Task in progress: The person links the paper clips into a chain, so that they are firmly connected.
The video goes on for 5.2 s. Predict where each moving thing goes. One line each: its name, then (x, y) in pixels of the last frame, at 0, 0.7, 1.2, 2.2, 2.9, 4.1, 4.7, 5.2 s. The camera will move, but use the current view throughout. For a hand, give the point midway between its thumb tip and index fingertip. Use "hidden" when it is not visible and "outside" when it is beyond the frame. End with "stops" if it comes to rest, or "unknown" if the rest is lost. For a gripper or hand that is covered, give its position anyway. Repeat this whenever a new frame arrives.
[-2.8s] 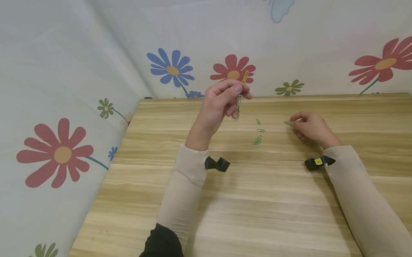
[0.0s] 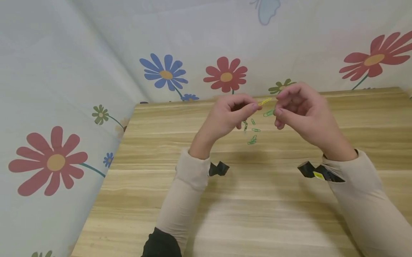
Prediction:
paper clip chain: (245, 124) (247, 130) (260, 135) (232, 124) (223, 124) (238, 126) (233, 127) (242, 131)
green paper clip: (268, 114) (282, 107) (276, 114) (243, 88) (240, 89) (256, 98) (255, 101) (241, 108)
green paper clip: (256, 130) (256, 130) (256, 130) (256, 130) (253, 128) (263, 91) (260, 91) (253, 96)
left hand: (253, 109) (262, 120) (264, 126) (233, 102) (229, 102) (248, 108) (248, 110) (244, 109)
right hand: (271, 107) (287, 102) (277, 108) (253, 124) (250, 128) (261, 94) (258, 91) (251, 98)

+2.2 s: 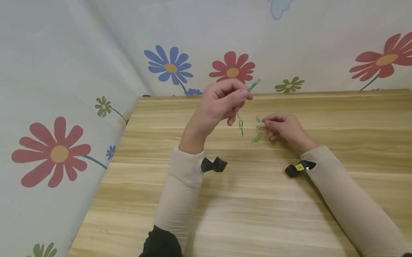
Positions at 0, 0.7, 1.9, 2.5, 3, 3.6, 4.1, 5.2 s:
paper clip chain: (240, 122) (231, 121) (245, 124) (240, 125) (250, 129) (233, 122) (230, 108) (232, 105)
green paper clip: (254, 85) (251, 86) (266, 96) (264, 98) (250, 105) (232, 114) hidden hidden
green paper clip: (261, 128) (258, 126) (274, 89) (269, 89) (261, 93) (245, 80) (232, 73) (231, 71)
left hand: (242, 99) (238, 99) (257, 106) (257, 107) (253, 106) (238, 94) (232, 87) (232, 85)
right hand: (258, 122) (256, 126) (272, 91) (269, 89) (262, 95) (253, 106) (250, 117) (261, 126)

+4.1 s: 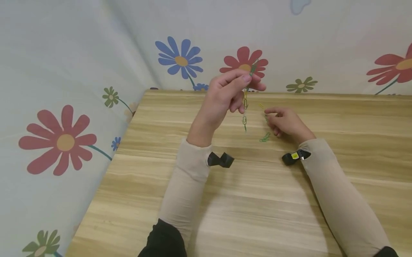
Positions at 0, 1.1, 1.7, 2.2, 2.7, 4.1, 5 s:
paper clip chain: (245, 106) (247, 102) (255, 117) (254, 116) (255, 125) (282, 116) (289, 123)
green paper clip: (253, 69) (251, 67) (268, 77) (271, 80) (281, 93) (285, 85) (289, 86)
green paper clip: (266, 118) (270, 127) (279, 100) (282, 93) (288, 86) (301, 80) (301, 83)
left hand: (248, 84) (248, 82) (258, 91) (260, 93) (272, 102) (273, 92) (278, 94)
right hand: (260, 116) (270, 125) (275, 96) (280, 94) (286, 87) (294, 84) (290, 89)

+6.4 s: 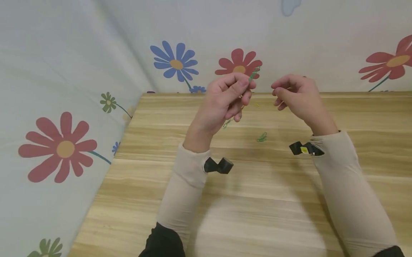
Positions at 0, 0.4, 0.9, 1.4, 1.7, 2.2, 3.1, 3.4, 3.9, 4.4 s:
paper clip chain: (229, 121) (240, 111) (237, 112) (224, 117) (242, 115) (236, 112) (248, 117) (241, 98) (244, 118) (267, 129)
green paper clip: (254, 74) (238, 66) (243, 69) (244, 69) (244, 70) (245, 70) (262, 83) (268, 90) (272, 94) hidden
yellow paper clip: hidden (257, 106) (257, 107) (256, 108) (256, 108) (261, 104) (276, 93) (276, 96) (283, 90) (278, 97)
left hand: (244, 88) (231, 81) (235, 84) (236, 84) (235, 83) (236, 84) (250, 94) (256, 96) (260, 100) (266, 105)
right hand: (267, 90) (255, 100) (255, 108) (255, 109) (256, 110) (256, 113) (273, 92) (276, 88) (287, 85) (281, 92)

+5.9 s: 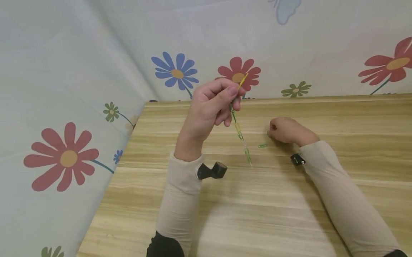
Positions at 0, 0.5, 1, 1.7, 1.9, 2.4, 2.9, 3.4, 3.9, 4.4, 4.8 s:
paper clip chain: (239, 130) (234, 119) (233, 131) (239, 133) (239, 128) (236, 132) (254, 138) (246, 131) (237, 131) (220, 124) (220, 122)
yellow paper clip: (243, 79) (245, 81) (255, 85) (267, 100) (264, 99) (261, 96) (261, 113) hidden hidden hidden hidden
green paper clip: (268, 134) (268, 137) (267, 127) (277, 90) (273, 93) (273, 96) (269, 108) (268, 107) (253, 91) (227, 80) (232, 82)
green paper clip: (263, 146) (263, 146) (263, 146) (263, 146) (263, 146) (263, 146) (263, 146) (263, 146) (263, 146) (259, 146) (259, 136)
left hand: (234, 96) (236, 97) (244, 99) (255, 109) (253, 107) (247, 101) (255, 113) (254, 116) (242, 104) (220, 92) (222, 93)
right hand: (265, 134) (268, 139) (266, 130) (274, 95) (270, 98) (276, 99) (272, 102) (273, 101) (256, 127) (259, 146) (258, 149)

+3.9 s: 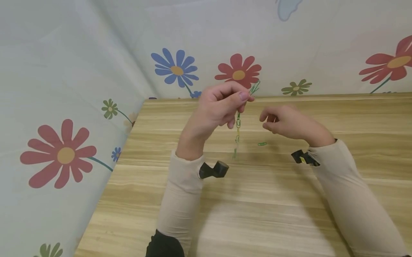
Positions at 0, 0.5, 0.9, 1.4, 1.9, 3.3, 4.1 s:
paper clip chain: (238, 128) (220, 121) (221, 119) (227, 129) (234, 126) (235, 129) (261, 103)
green paper clip: (255, 88) (229, 76) (234, 78) (243, 83) (260, 95) (263, 100) (297, 89)
green paper clip: (263, 144) (258, 144) (259, 134) (260, 118) (272, 100) (273, 103) (315, 84)
left hand: (243, 101) (221, 88) (223, 90) (232, 93) (246, 100) (252, 105) (252, 113)
right hand: (256, 125) (259, 144) (258, 148) (258, 121) (271, 101) (274, 103) (319, 83)

